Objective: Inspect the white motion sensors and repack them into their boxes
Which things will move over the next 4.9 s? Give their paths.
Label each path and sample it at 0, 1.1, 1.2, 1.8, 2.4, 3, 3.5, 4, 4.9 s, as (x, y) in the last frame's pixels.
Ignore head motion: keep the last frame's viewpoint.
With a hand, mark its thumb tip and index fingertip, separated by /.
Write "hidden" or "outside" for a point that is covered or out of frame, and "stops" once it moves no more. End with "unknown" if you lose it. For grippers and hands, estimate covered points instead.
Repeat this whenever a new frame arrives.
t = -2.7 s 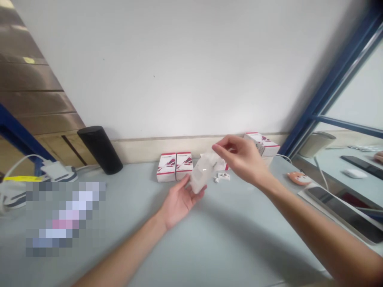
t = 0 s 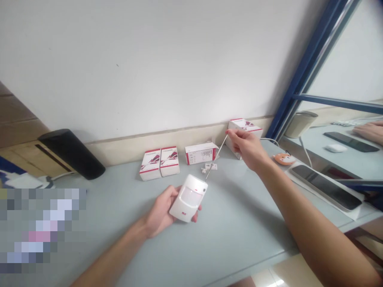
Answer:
white motion sensor: (189, 199) (178, 193) (179, 194) (179, 197) (178, 194) (176, 194) (175, 190) (170, 182) (165, 180)
clear plastic bag: hidden hidden hidden hidden hidden hidden hidden (215, 146) (188, 156)
left hand: (181, 191)/(196, 198) (170, 186)/(188, 191) (171, 187)/(189, 194) (172, 188)/(188, 196) (171, 187)/(187, 190) (169, 187)/(187, 189) (167, 185)/(184, 186) (162, 177)/(176, 173) (158, 173)/(172, 169)
right hand: (226, 131)/(227, 138) (224, 137)/(231, 118) (225, 136)/(235, 114) (226, 136)/(236, 114) (204, 157)/(215, 127) (194, 167)/(201, 156) (197, 175)/(190, 167) (214, 149)/(220, 141) (197, 149)/(194, 151)

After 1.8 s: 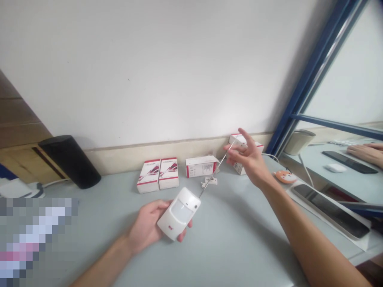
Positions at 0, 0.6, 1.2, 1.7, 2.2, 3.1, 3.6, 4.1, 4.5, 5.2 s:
white motion sensor: (179, 214) (177, 210) (176, 210) (174, 205) (170, 196) (165, 193) (170, 198) (170, 199) (169, 199) (167, 195)
clear plastic bag: hidden hidden hidden hidden (217, 159) (189, 168) (192, 167) (195, 167) (194, 166) (186, 165)
left hand: (171, 203)/(188, 213) (170, 202)/(187, 206) (168, 201)/(187, 205) (167, 199)/(184, 201) (161, 190)/(176, 186) (158, 185)/(172, 181) (165, 188)/(178, 188) (165, 188)/(179, 188) (164, 187)/(179, 187) (160, 186)/(176, 185)
right hand: (229, 151)/(238, 130) (207, 172)/(218, 141) (196, 181)/(202, 169) (198, 190)/(191, 180) (215, 162)/(221, 155) (199, 162)/(196, 164) (201, 170)/(200, 172) (202, 165)/(204, 167) (201, 167)/(203, 168) (196, 180)/(192, 182)

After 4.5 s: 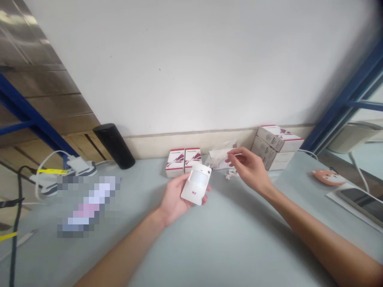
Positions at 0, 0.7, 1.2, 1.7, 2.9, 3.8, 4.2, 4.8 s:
white motion sensor: (196, 183) (195, 179) (196, 182) (199, 183) (199, 177) (201, 178) (210, 180) (209, 180)
clear plastic bag: (220, 155) (213, 153) (208, 153) (212, 152) (216, 154) (210, 151) (210, 165) (209, 177)
left hand: (192, 172)/(205, 173) (189, 170)/(203, 171) (189, 171)/(204, 173) (200, 178)/(205, 170) (205, 181)/(195, 163) (195, 171)/(200, 166) (207, 187)/(205, 170) (211, 197)/(209, 180)
right hand: (229, 156)/(230, 157) (223, 168)/(219, 170) (224, 168)/(218, 167) (218, 170)/(215, 169) (213, 181)/(212, 181) (211, 174)/(206, 177) (218, 185)/(216, 180) (216, 197)/(216, 191)

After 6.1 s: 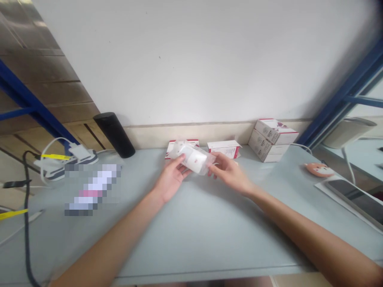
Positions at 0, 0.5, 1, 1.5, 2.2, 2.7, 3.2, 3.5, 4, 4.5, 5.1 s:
white and red sensor box: (223, 149) (223, 149) (223, 149) (223, 149) (223, 149) (223, 149) (223, 149) (227, 146) (206, 158) (202, 169) (209, 178)
white motion sensor: (193, 159) (191, 157) (203, 157) (202, 165) (196, 157) (198, 157) (206, 158) (286, 107) (238, 132) (219, 150) (208, 164)
clear plastic bag: (194, 159) (193, 157) (202, 157) (202, 165) (195, 157) (197, 157) (206, 156) (292, 104) (241, 129) (223, 141) (208, 163)
left hand: (185, 154)/(188, 150) (186, 156)/(187, 150) (203, 172)/(182, 144) (201, 167)/(196, 160) (185, 163)/(189, 164) (186, 153)/(199, 161) (202, 139)/(203, 156) (236, 146)/(233, 136) (209, 156)/(203, 139) (204, 176)/(198, 148) (207, 176)/(200, 151)
right hand: (208, 163)/(207, 158) (210, 159)/(211, 152) (219, 151)/(217, 156) (218, 152)/(220, 161) (220, 151)/(218, 157) (216, 156)/(219, 160) (211, 179)/(211, 140) (266, 127)/(294, 99) (232, 148)/(241, 120) (216, 166)/(227, 135) (218, 169)/(216, 149)

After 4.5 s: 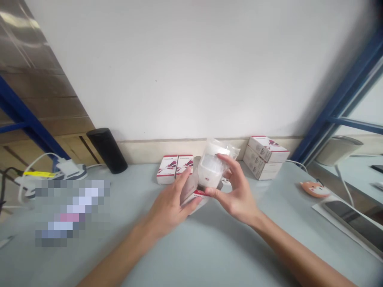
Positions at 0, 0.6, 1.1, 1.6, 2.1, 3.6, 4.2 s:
white and red sensor box: (194, 190) (201, 201) (198, 188) (201, 187) (202, 190) (197, 185) (193, 183)
white motion sensor: (210, 171) (199, 187) (197, 184) (201, 188) hidden hidden hidden
clear plastic bag: (214, 162) (199, 185) (197, 183) (201, 187) hidden hidden hidden
small white mounting bracket: (226, 183) (226, 183) (226, 183) (229, 157) hidden (201, 186) (195, 180)
left hand: (196, 198)/(190, 168) (198, 199)/(192, 171) (193, 197)/(182, 182) (198, 201)/(191, 193) (199, 206)/(195, 200) (199, 201)/(191, 192) (195, 196)/(179, 178)
right hand: (207, 188)/(219, 156) (209, 191)/(207, 171) (227, 167)/(225, 163) (231, 166)/(229, 163) (210, 191)/(199, 193) (216, 184)/(211, 190) (212, 186)/(206, 185)

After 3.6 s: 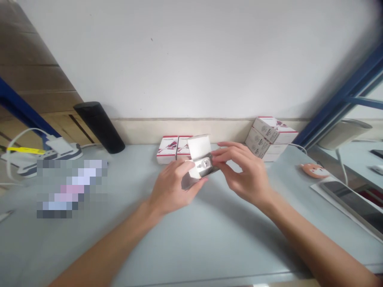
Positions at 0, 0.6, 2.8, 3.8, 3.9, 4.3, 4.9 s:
white and red sensor box: (200, 163) (195, 161) (166, 144) (165, 140) stops
small white mounting bracket: (204, 164) (198, 159) hidden hidden hidden hidden hidden
left hand: (201, 179)/(194, 170) (197, 175)/(181, 155) unknown
right hand: (220, 162)/(216, 168) (216, 165)/(210, 163) (175, 162)/(165, 147) (170, 179)/(175, 151) (179, 189)/(188, 163) (204, 203)/(202, 187) (220, 214)/(219, 209)

